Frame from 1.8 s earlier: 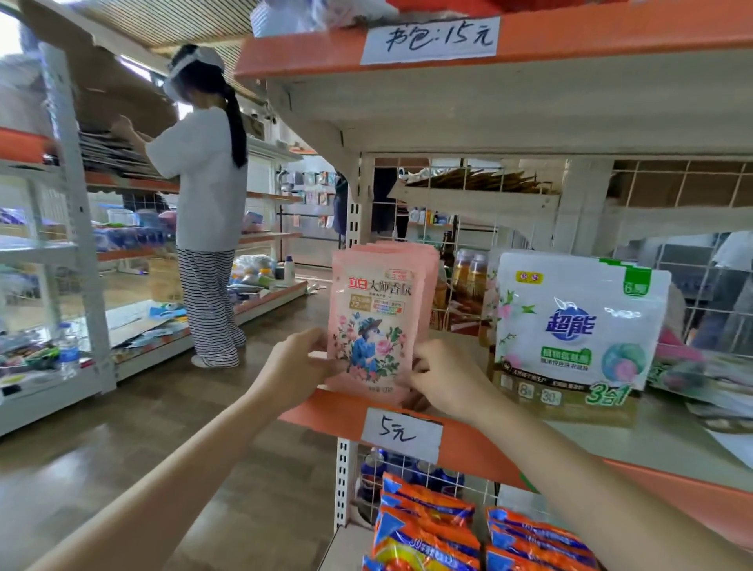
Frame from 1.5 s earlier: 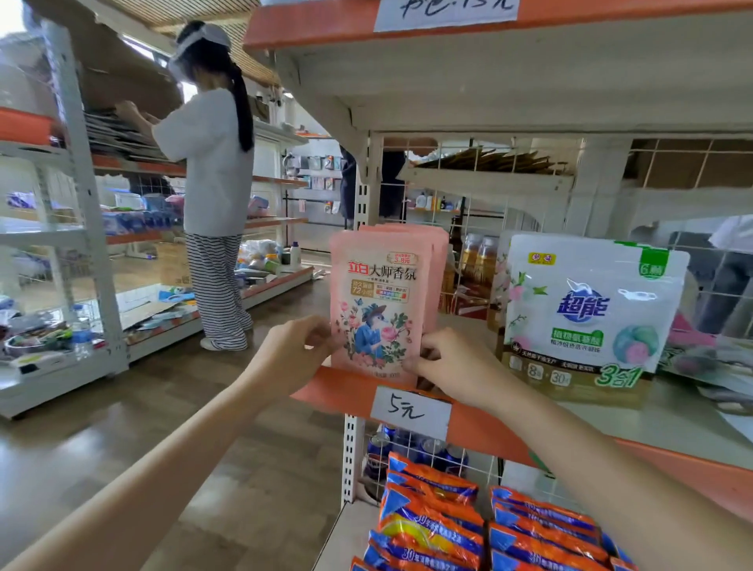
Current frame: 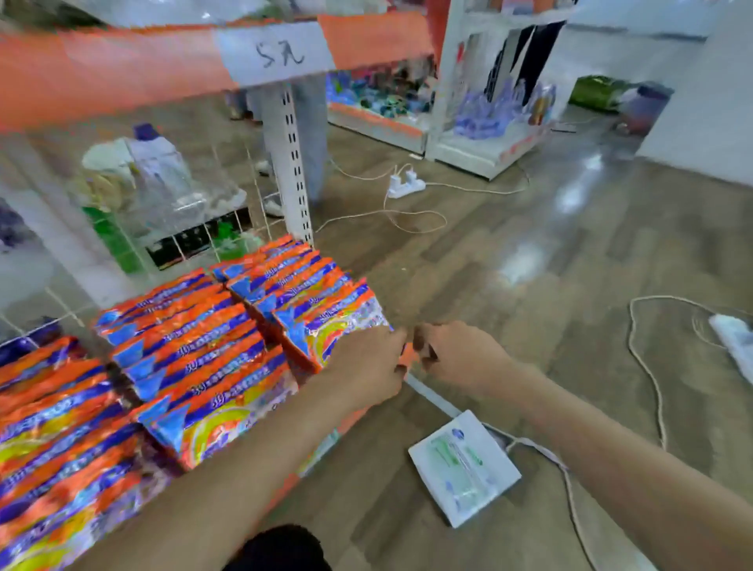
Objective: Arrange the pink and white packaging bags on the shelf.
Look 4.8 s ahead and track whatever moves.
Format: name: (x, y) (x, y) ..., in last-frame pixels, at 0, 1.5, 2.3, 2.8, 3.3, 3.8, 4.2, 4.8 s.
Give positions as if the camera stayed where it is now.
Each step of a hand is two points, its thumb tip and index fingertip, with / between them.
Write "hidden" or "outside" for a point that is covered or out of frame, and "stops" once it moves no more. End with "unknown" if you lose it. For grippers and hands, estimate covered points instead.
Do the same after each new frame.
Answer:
white laundry pod pouch: (464, 466) (505, 447) (478, 76) hidden hidden hidden hidden hidden
left hand: (404, 359)/(399, 341) (492, 434)/(490, 439) (396, 115)/(365, 84) outside outside outside unknown
right hand: (424, 352)/(419, 339) (488, 426)/(489, 446) (473, 131)/(460, 121) outside outside outside outside outside

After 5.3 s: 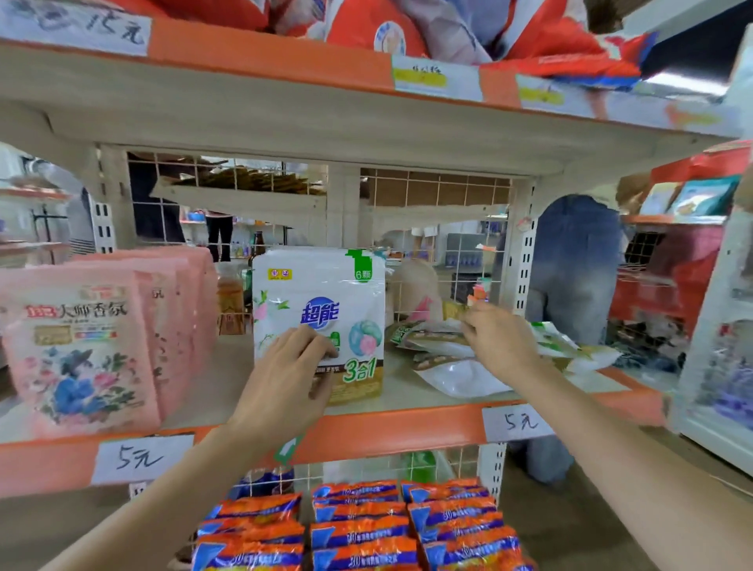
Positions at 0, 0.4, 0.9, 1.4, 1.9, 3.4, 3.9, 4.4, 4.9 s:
white laundry pod pouch: (320, 330) (320, 329) (320, 329) (301, 330) (290, 323) hidden hidden hidden hidden
white laundry pod pouch: (494, 327) (449, 337) (452, 287) (422, 255) (405, 222) (324, 333) (320, 330) (313, 339) (313, 339)
white laundry pod pouch: hidden hidden hidden hidden hidden hidden hidden (525, 337) (556, 316)
left hand: (329, 380)/(333, 360) (341, 370)/(346, 365) (328, 363)/(335, 360) (295, 345)/(301, 335) (307, 347)/(232, 329) (234, 289)/(285, 301) (372, 363)/(373, 349) (439, 323)/(433, 321) (454, 341)/(412, 321)
right hand: (469, 319)/(468, 325) (459, 321)/(477, 321) (451, 295)/(471, 301) (445, 272)/(451, 276) (444, 236)/(450, 240) (359, 366)/(359, 328) (407, 352)/(405, 346) (527, 330)/(537, 339) (481, 336)/(487, 306)

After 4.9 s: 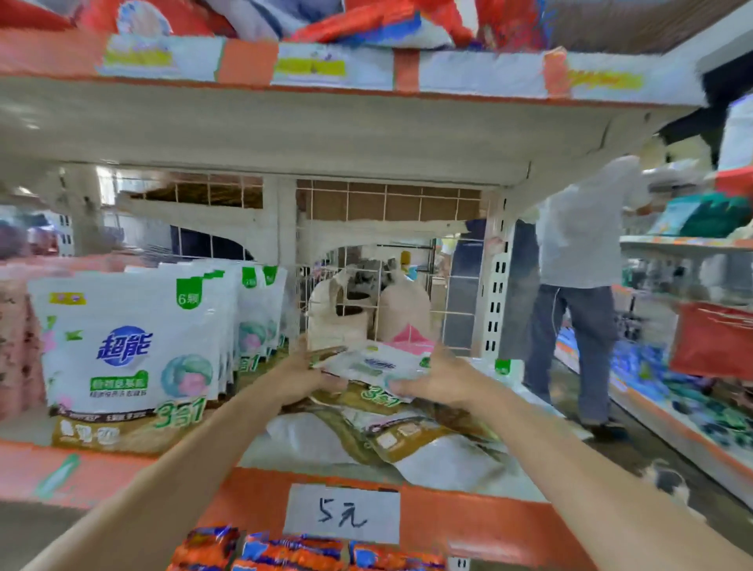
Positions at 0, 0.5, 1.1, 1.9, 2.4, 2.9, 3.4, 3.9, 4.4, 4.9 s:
white laundry pod pouch: (371, 374) (384, 302) (394, 295) (359, 301) (371, 280) (394, 316) (417, 306) stops
white laundry pod pouch: hidden hidden hidden hidden hidden hidden (414, 383) (378, 335) (393, 351) (357, 324)
white laundry pod pouch: hidden (465, 386) (465, 386) (465, 386) (465, 386) (465, 386) (465, 386) (542, 433) (510, 432) (499, 425)
white laundry pod pouch: hidden (337, 374) (330, 406) stops
left hand: (355, 383)/(328, 352) (333, 300)/(325, 293) (361, 386)/(353, 384) (319, 324)/(318, 321) (330, 316)/(337, 305) (358, 327)/(332, 321) (401, 343)/(385, 342) (334, 305)/(338, 308) (364, 318)/(360, 307) (323, 353)/(311, 334)
right hand: (386, 382)/(427, 344) (401, 311)/(410, 311) (417, 302)/(423, 309) (413, 380)/(419, 375) (415, 343)/(421, 335) (429, 320)/(426, 326) (464, 347)/(453, 341) (442, 371)/(460, 382) (435, 377)/(448, 368) (432, 379)/(449, 379)

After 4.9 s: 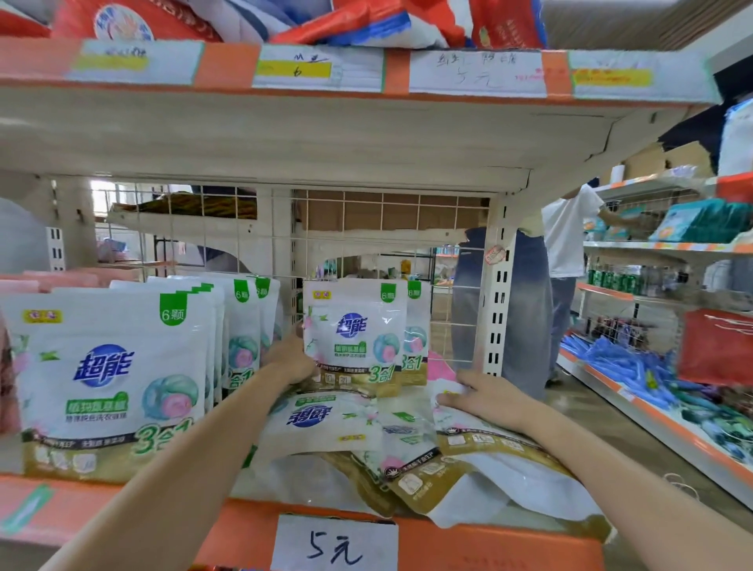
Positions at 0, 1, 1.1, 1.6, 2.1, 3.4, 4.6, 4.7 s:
white laundry pod pouch: (354, 337) (322, 312) (322, 312) hidden hidden hidden hidden hidden
white laundry pod pouch: (506, 453) (405, 355) (400, 348) (359, 356) (324, 289) (386, 335) (347, 301) (347, 301)
white laundry pod pouch: hidden hidden hidden (404, 254) (420, 285) (407, 263) hidden hidden
white laundry pod pouch: (315, 424) (315, 424) (315, 424) (315, 424) (315, 424) (315, 424) (376, 367) (384, 383)
left hand: (319, 368)/(308, 348) (381, 347)/(385, 328) (375, 343)/(378, 325) (346, 334)/(348, 316) (283, 275)/(287, 260) (352, 356)/(330, 353) (322, 344)/(317, 314) (327, 365)/(310, 330)
right hand: (433, 394)/(451, 394) (459, 330)/(495, 336) (465, 333)/(471, 364) (417, 360)/(417, 330) (449, 328)/(446, 326) (420, 321)/(420, 323) (409, 377)/(413, 378) (429, 395)/(425, 366)

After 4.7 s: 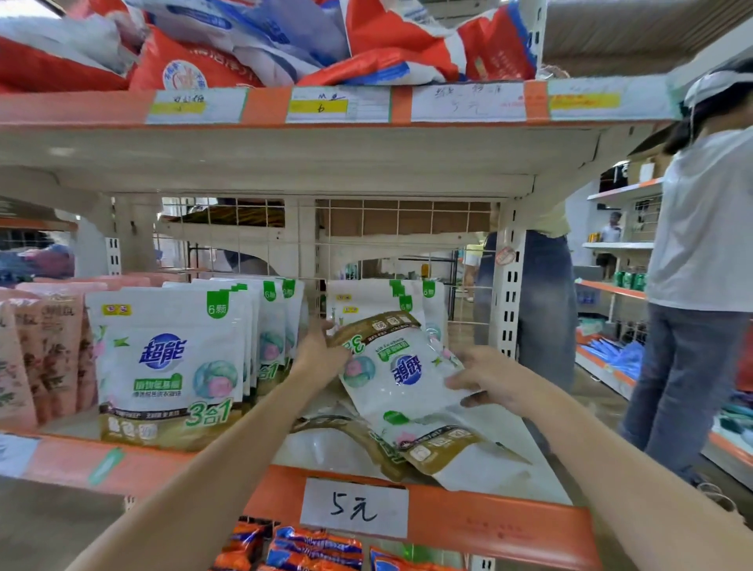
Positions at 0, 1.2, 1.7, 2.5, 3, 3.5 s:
white laundry pod pouch: (398, 371) (368, 351) (375, 341) (379, 340) (379, 340) hidden
white laundry pod pouch: (461, 457) (461, 457) (461, 457) (484, 453) (498, 355) (439, 372)
white laundry pod pouch: (335, 445) (335, 445) (335, 445) (353, 443) (361, 442) (360, 352)
left hand: (348, 357)/(332, 326) (338, 386)/(336, 375) (349, 387)/(332, 344) (387, 409)/(386, 387) (390, 410)/(391, 373) (336, 297)/(340, 292)
right hand: (441, 385)/(437, 359) (402, 349)/(426, 343) (406, 384)/(411, 361) (470, 415)/(508, 426) (489, 313)/(499, 289) (433, 331)/(433, 346)

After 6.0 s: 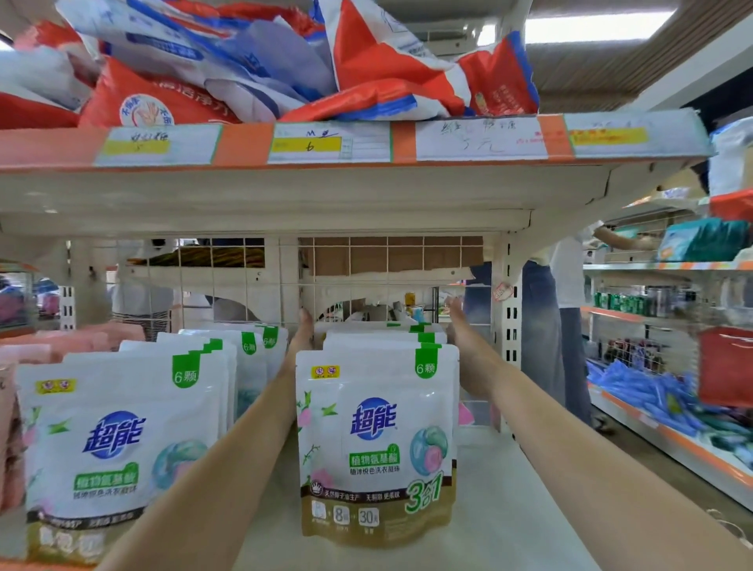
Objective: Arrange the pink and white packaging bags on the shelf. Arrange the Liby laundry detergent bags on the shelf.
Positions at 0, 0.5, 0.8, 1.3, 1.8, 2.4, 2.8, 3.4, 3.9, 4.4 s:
white laundry pod pouch: (121, 457) (121, 457) (121, 457) (121, 457) (121, 457) (121, 457) (121, 457) (126, 450) (271, 423) (366, 439)
white laundry pod pouch: (376, 445) (376, 445) (376, 445) (373, 436) (391, 432) (390, 427) (384, 425) (347, 446) (347, 446) hidden

